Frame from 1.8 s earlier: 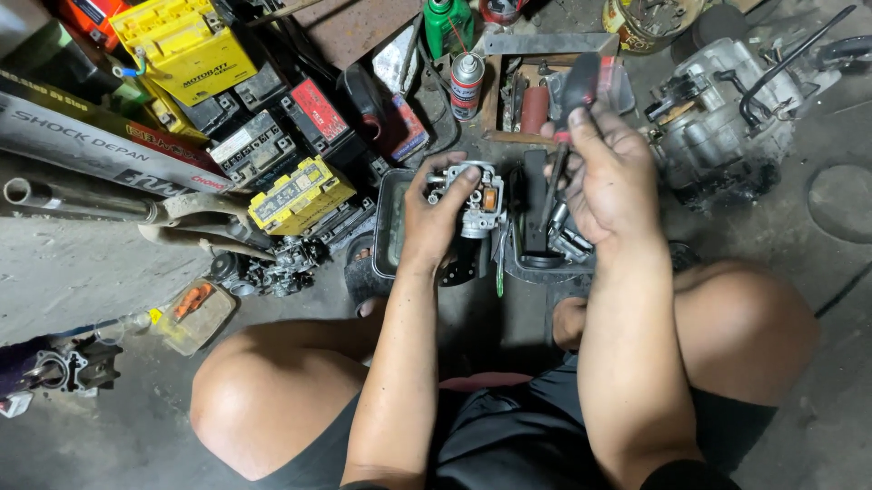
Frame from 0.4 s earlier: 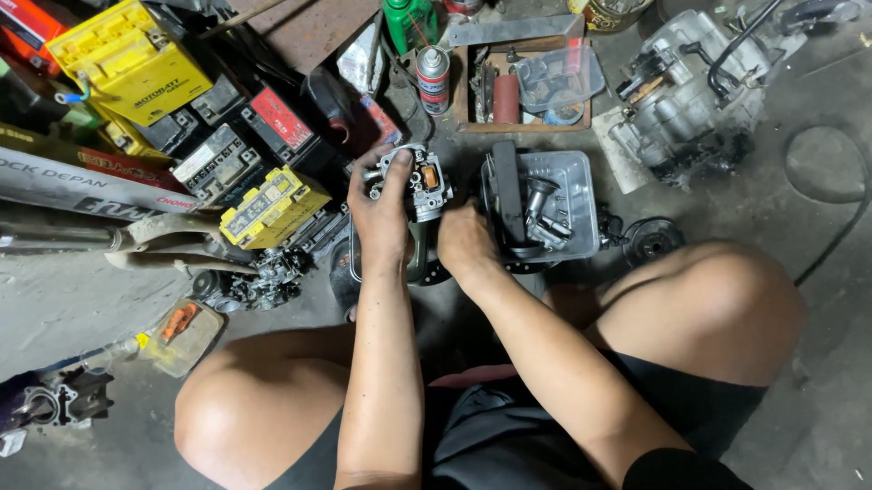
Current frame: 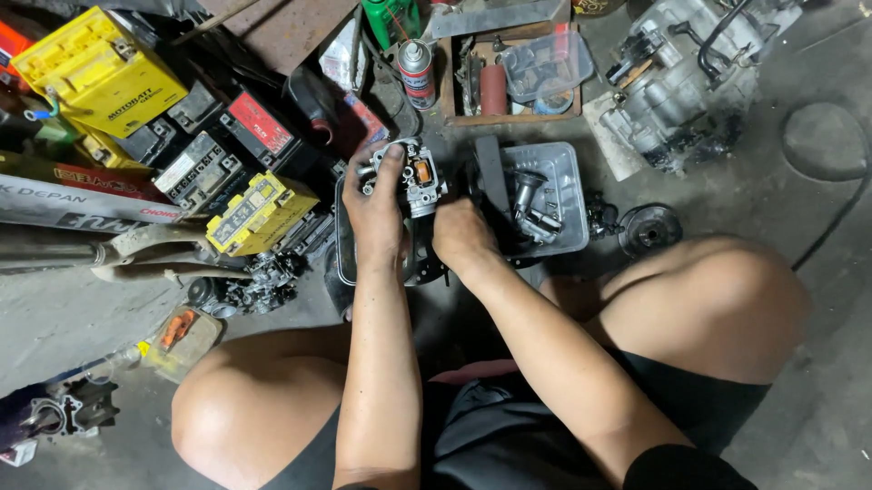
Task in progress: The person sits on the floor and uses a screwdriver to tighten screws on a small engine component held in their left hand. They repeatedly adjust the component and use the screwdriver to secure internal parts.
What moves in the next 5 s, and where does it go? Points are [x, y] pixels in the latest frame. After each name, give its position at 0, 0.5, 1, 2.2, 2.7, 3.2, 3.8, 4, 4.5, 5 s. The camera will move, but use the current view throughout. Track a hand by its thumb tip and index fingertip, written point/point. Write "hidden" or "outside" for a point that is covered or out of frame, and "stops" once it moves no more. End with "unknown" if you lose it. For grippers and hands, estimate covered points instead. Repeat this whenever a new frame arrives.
silver carburetor body: [410, 177] [432, 180] [465, 178] [454, 177] [449, 175] [449, 174] [449, 173] [445, 172] [437, 171] [420, 175]
flat dark gray bar: [492, 182] [492, 182] [492, 182] [492, 182] [495, 181] [544, 140] [577, 122] [563, 133] [563, 144] [528, 148]
left hand: [397, 141]/[381, 141] [425, 146]/[409, 140] [465, 146]/[446, 140] [452, 144]/[435, 140] [444, 141]/[429, 138] [442, 140]/[427, 137] [444, 140]/[429, 138] [439, 138]/[422, 137] [428, 138]/[413, 138] [410, 144]/[400, 143]
right hand: [457, 219]/[455, 219] [540, 199]/[550, 198] [560, 201]/[556, 200] [557, 192]/[551, 188] [498, 204]/[511, 181] [534, 164]/[542, 152] [560, 148]/[571, 137] [549, 173]/[569, 148] [552, 163]/[577, 158] [486, 198]/[494, 194]

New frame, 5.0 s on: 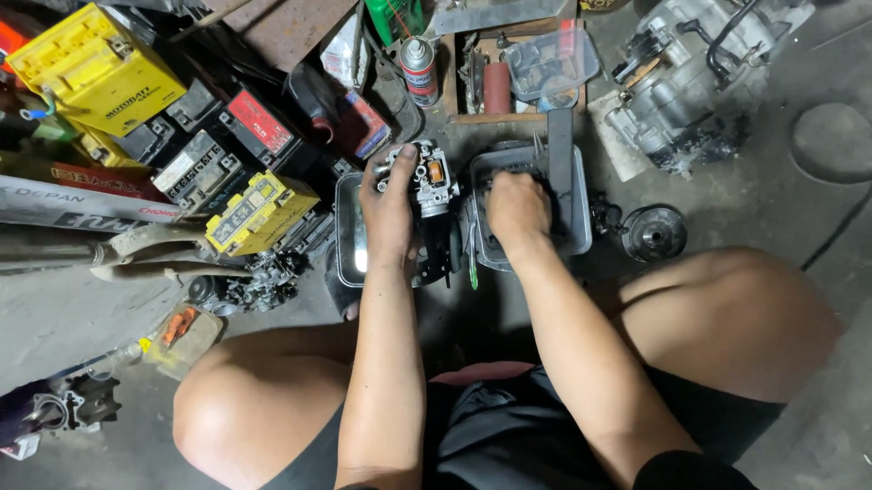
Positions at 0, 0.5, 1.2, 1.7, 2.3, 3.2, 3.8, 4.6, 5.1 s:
small metal screw: hidden hidden [493, 156] [432, 181] [419, 194] [420, 198] [423, 196] hidden hidden
left hand: [410, 145]/[401, 144] [405, 146]/[396, 145] [422, 153]/[411, 147] [416, 154]/[403, 153] [407, 158]/[405, 158] [408, 161]/[407, 156] [401, 159]/[410, 156] stops
right hand: [488, 199]/[496, 195] [494, 197]/[502, 197] [498, 170]/[502, 159] [442, 179]/[430, 174] [432, 188]/[417, 186] [430, 196]/[422, 191] [436, 191]/[424, 192] [434, 190]/[426, 186] [431, 191]/[412, 181]

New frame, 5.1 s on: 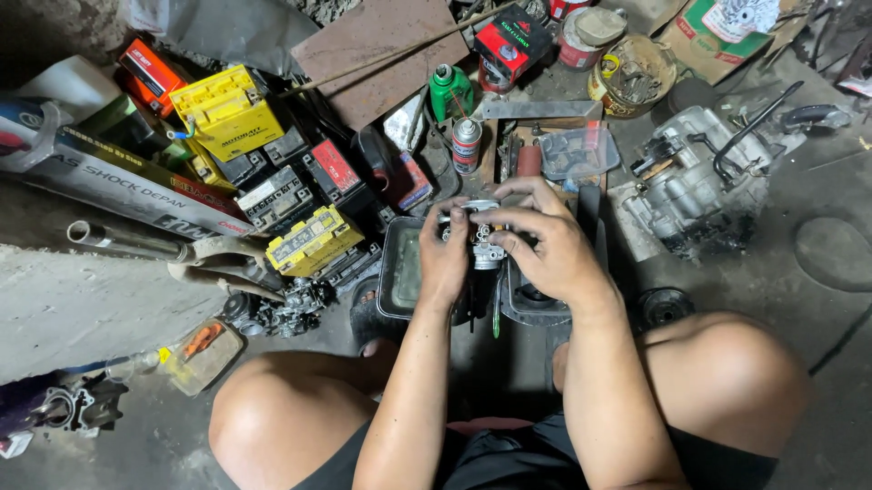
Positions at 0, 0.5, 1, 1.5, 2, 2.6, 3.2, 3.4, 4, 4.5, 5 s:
silver carburetor body: [480, 233] [479, 231] [480, 228] [476, 227] [469, 228] [479, 229] [475, 230] [474, 228] [442, 224] stops
left hand: [460, 204]/[469, 203] [458, 206]/[467, 200] [463, 205]/[466, 200] [458, 205]/[462, 202] [450, 204]/[456, 199] [461, 205]/[463, 200] [459, 206]/[460, 203] [458, 205]/[460, 202] [425, 200]/[422, 200] stops
right hand: [489, 231]/[476, 221] [489, 234]/[485, 223] [493, 227]/[482, 226] [487, 227]/[480, 221] [476, 227]/[466, 227] [487, 234]/[483, 224] [486, 232]/[482, 221] [487, 228]/[482, 223] [479, 255]/[491, 225] [486, 261]/[492, 256] [472, 253]/[486, 242]

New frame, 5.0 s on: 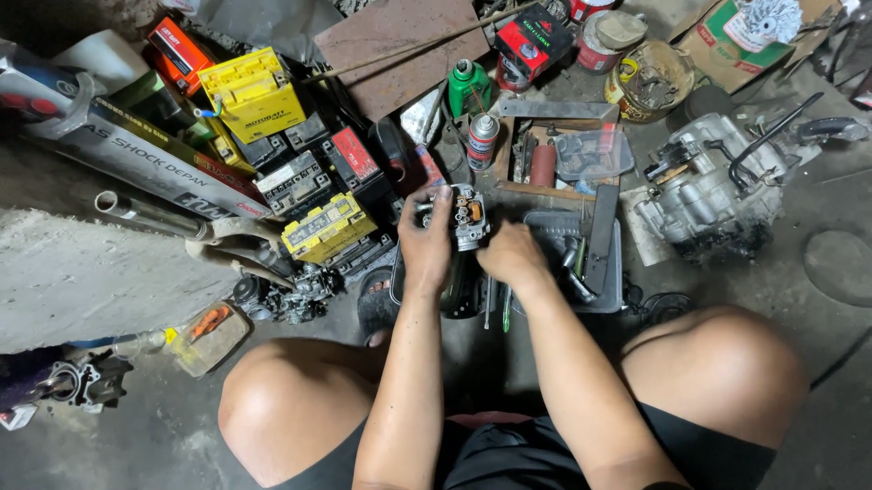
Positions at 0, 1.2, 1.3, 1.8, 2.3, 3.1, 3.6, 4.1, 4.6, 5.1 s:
silver carburetor body: [461, 216] [482, 221] [484, 222] [486, 223] [485, 223] [486, 224] [496, 226] stops
black and red screwdriver: [490, 279] [604, 169] [617, 171] [615, 175] [607, 176] [598, 184] [597, 187] [598, 197] stops
left hand: [449, 185]/[442, 192] [478, 205]/[462, 193] [489, 214]/[465, 194] [499, 225]/[472, 195] [498, 223]/[472, 194] [506, 227]/[471, 194] [511, 232]/[482, 195] stops
right hand: [485, 248]/[498, 237] [631, 170]/[673, 139] [630, 177]/[693, 137] [594, 187]/[673, 147] [587, 186]/[670, 154] [565, 197]/[632, 161] [550, 206]/[583, 160] [546, 214]/[575, 188] [547, 216]/[582, 189] [552, 215]/[588, 183]

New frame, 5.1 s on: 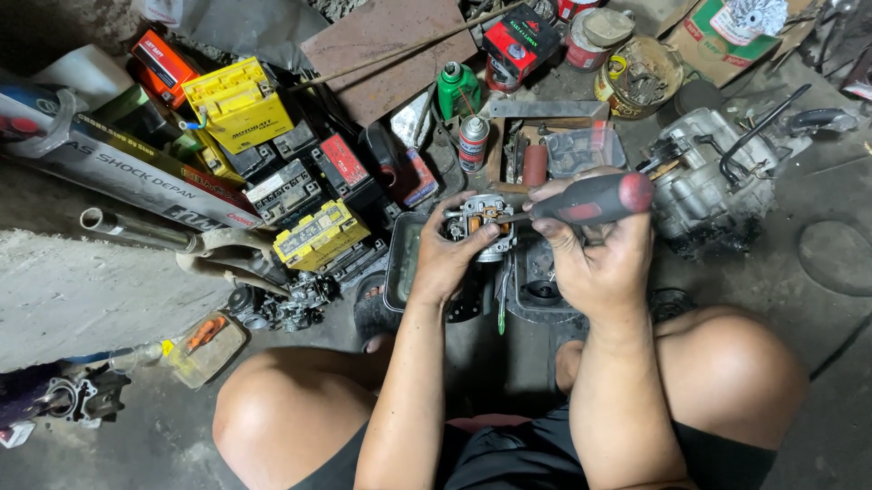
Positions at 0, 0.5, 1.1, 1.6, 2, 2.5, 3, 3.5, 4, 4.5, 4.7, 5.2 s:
silver carburetor body: [484, 226] [486, 229] [489, 231] [494, 235] [496, 237] stops
black and red screwdriver: [568, 207] [561, 205] [552, 211] [570, 214] [551, 217] [544, 212] [553, 213] [568, 207] [570, 205] [571, 204] [565, 207] [573, 204]
left hand: [499, 229]/[473, 196] [502, 231]/[473, 197] [505, 238]/[475, 201] [508, 240]/[481, 204] [512, 242]/[487, 205] [518, 240]/[492, 206] [514, 240]/[489, 206] [515, 239]/[488, 204] [519, 239]/[490, 203] [516, 238]/[489, 203] [515, 239]/[487, 204] [519, 244]/[495, 208]
right hand: [539, 218]/[573, 184] [527, 218]/[560, 181] [518, 228]/[544, 199] [533, 229]/[543, 198] [526, 236]/[541, 206] [530, 237]/[575, 170] [515, 233]/[535, 184] [537, 218]/[557, 170] [542, 214]/[559, 179] [541, 213]/[552, 186] [528, 221]/[548, 186] [607, 242]/[574, 160]

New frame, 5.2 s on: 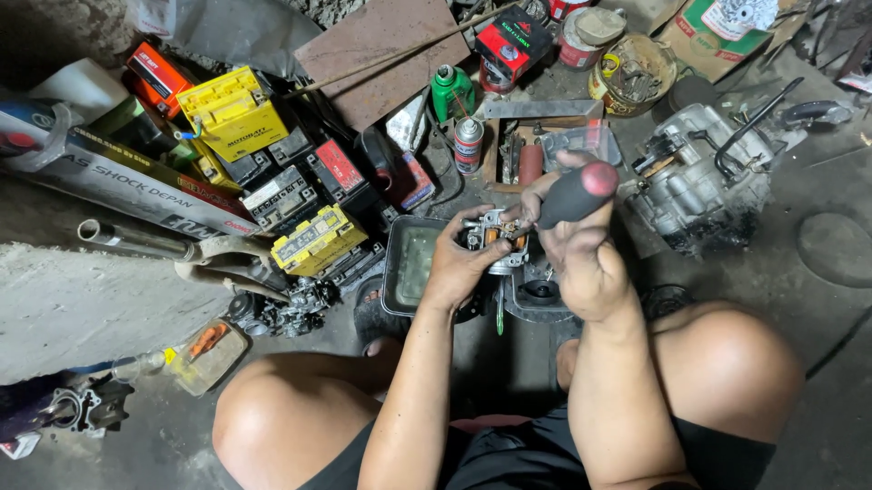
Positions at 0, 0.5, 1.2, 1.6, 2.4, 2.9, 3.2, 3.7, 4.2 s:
black and red screwdriver: [561, 203] [556, 221] [574, 210] [576, 209] [573, 211] [572, 223] [556, 219] stops
right hand: [595, 241]/[562, 159] [529, 240]/[568, 186] [560, 216]/[578, 169] [559, 219]/[574, 172] [555, 222]/[571, 171] [549, 241]/[590, 194] [593, 230]/[566, 188] [594, 238]/[566, 198] [586, 244]/[548, 202]

